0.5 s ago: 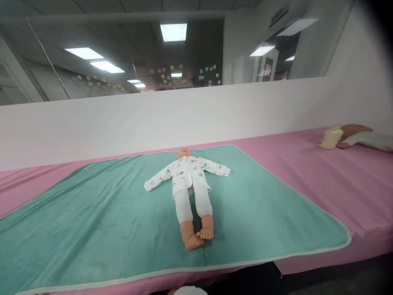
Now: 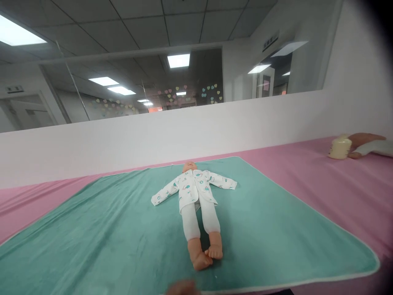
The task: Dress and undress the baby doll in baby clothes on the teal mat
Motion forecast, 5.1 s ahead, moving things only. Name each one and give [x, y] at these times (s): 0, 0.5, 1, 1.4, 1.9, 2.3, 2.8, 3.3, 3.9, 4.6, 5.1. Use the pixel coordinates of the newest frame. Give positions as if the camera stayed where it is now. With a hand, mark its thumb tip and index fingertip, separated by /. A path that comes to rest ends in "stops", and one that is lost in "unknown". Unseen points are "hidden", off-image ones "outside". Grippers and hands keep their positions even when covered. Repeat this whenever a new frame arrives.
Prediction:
white patterned baby pants: hidden [209, 280] [214, 256] [217, 266] [215, 256] [214, 253] [210, 252] [215, 257] [208, 236] [202, 233] [200, 227]
baby doll in patterned shirt: [196, 195] [196, 195] [196, 195] [197, 192] [198, 192] [197, 191] [197, 192] [196, 192] [196, 189] [193, 187] [193, 187]

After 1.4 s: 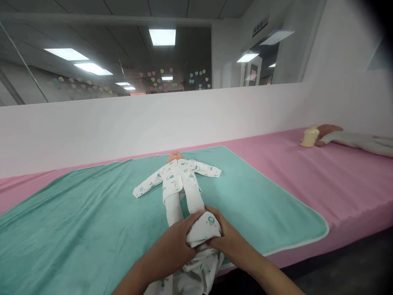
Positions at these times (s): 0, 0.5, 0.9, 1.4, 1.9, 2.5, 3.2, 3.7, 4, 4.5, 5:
white patterned baby pants: [198, 252] [196, 244] [195, 241] [191, 241] [196, 244] [190, 225] [184, 222] [182, 217] [179, 230] [178, 226] [171, 224]
left hand: [198, 244]/[205, 210] [201, 227]/[212, 208] [194, 226]/[205, 220] [193, 211]/[204, 208] [205, 224]/[204, 211] [184, 202]/[189, 201] [176, 199]/[174, 193] [167, 206]/[173, 194] [169, 192]/[169, 187] [168, 190]/[178, 194] [166, 191]/[175, 197]
right hand: [213, 242]/[204, 207] [212, 229]/[206, 202] [208, 223]/[205, 207] [207, 209]/[202, 203] [207, 221]/[204, 199] [213, 205]/[212, 201] [190, 195]/[189, 196] unknown

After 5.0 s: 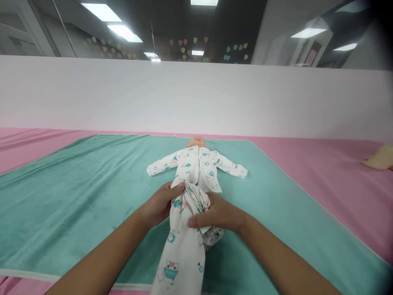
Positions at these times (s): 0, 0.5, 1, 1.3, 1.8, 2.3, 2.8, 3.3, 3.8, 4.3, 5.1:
white patterned baby pants: [187, 233] [189, 228] [185, 227] [194, 219] [192, 218] [196, 231] [187, 247] [187, 256] [182, 256] [173, 247] [191, 242]
baby doll in patterned shirt: [197, 170] [197, 172] [198, 171] [198, 171] [198, 171] [201, 174] [197, 176] [200, 179] [199, 179] [198, 181] [200, 177]
left hand: [185, 185]/[196, 196] [183, 185]/[195, 192] [184, 189]/[197, 190] [192, 207]/[200, 199] [191, 197]/[198, 199] [188, 217]/[188, 177] [179, 228]/[176, 222] [177, 250]/[179, 240] [170, 256]/[173, 219] [157, 240]/[154, 215] [176, 249]/[187, 219]
right hand: [194, 221]/[185, 207] [192, 227]/[182, 207] [193, 229]/[182, 210] [200, 194]/[187, 191] [200, 205]/[191, 197] [188, 206]/[178, 192] [182, 222]/[182, 214] [186, 241]/[179, 224] [192, 252]/[179, 223] [183, 255]/[172, 237] [181, 204]/[178, 207]

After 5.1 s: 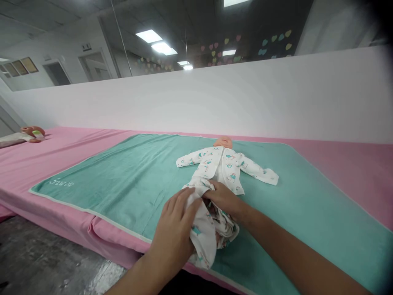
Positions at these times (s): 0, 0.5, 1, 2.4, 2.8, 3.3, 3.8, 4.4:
white patterned baby pants: [208, 223] [207, 218] [202, 216] [203, 214] [203, 212] [206, 211] [207, 208] [215, 212]
baby doll in patterned shirt: [220, 170] [221, 167] [220, 163] [214, 164] [216, 165] stops
left hand: [195, 225]/[205, 201] [189, 235]/[198, 201] [208, 175]/[216, 177] [201, 202]/[207, 199] [199, 179]/[199, 173] [203, 176]/[206, 171] [204, 172]/[207, 176] [202, 171]/[200, 174]
right hand: [202, 192]/[199, 194] [212, 174]/[213, 185] [218, 177]/[224, 182] [223, 178]/[220, 181] [216, 196]/[222, 193] [234, 175]/[236, 167] [232, 177]/[236, 163] [239, 177]/[238, 168]

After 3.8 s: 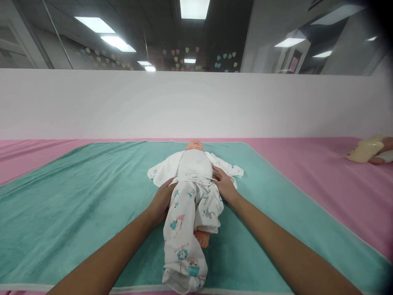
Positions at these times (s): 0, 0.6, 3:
white patterned baby pants: [190, 220] [199, 222] hidden

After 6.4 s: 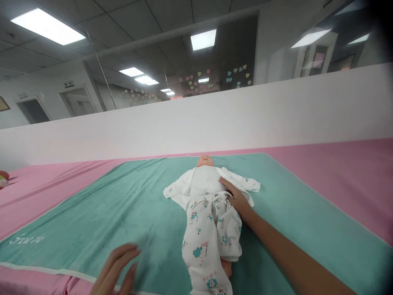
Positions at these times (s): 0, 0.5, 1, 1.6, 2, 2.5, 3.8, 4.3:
white patterned baby pants: [210, 233] [209, 228] [207, 216] [208, 214] [209, 209] [210, 214] stops
baby doll in patterned shirt: [206, 188] [207, 184] [205, 180] [206, 180] [207, 178] [206, 181] stops
left hand: [151, 244]/[156, 231] [203, 195]/[201, 194] [196, 183]/[196, 182] [194, 178]/[193, 181] [195, 168]/[192, 172] [192, 186]/[191, 191] unknown
right hand: [227, 196]/[220, 181] [226, 197]/[216, 181] [224, 182]/[220, 183] [221, 181]/[219, 177] [221, 176]/[223, 181] [220, 183]/[220, 187] [219, 188]/[216, 185] [221, 179]/[221, 184]

